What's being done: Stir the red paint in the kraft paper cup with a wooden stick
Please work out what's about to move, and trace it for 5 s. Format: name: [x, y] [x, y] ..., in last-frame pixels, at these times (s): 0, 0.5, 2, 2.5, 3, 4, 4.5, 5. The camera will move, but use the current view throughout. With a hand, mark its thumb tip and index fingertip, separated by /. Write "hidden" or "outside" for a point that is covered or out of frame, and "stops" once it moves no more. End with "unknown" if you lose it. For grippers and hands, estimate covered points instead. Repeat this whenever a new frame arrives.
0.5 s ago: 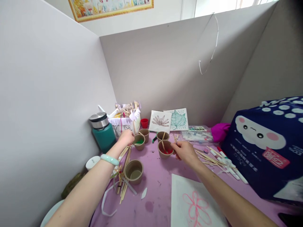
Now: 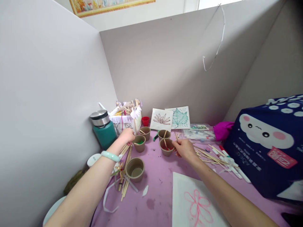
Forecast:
kraft paper cup with water: [135, 170] [137, 168] [144, 165] [144, 165] [144, 165] [150, 182] [150, 191] [147, 215]
left hand: [138, 137]/[134, 139] [138, 188]/[143, 155] [141, 157]/[139, 145] unknown
right hand: [173, 142]/[174, 149] [182, 157]/[183, 163] unknown

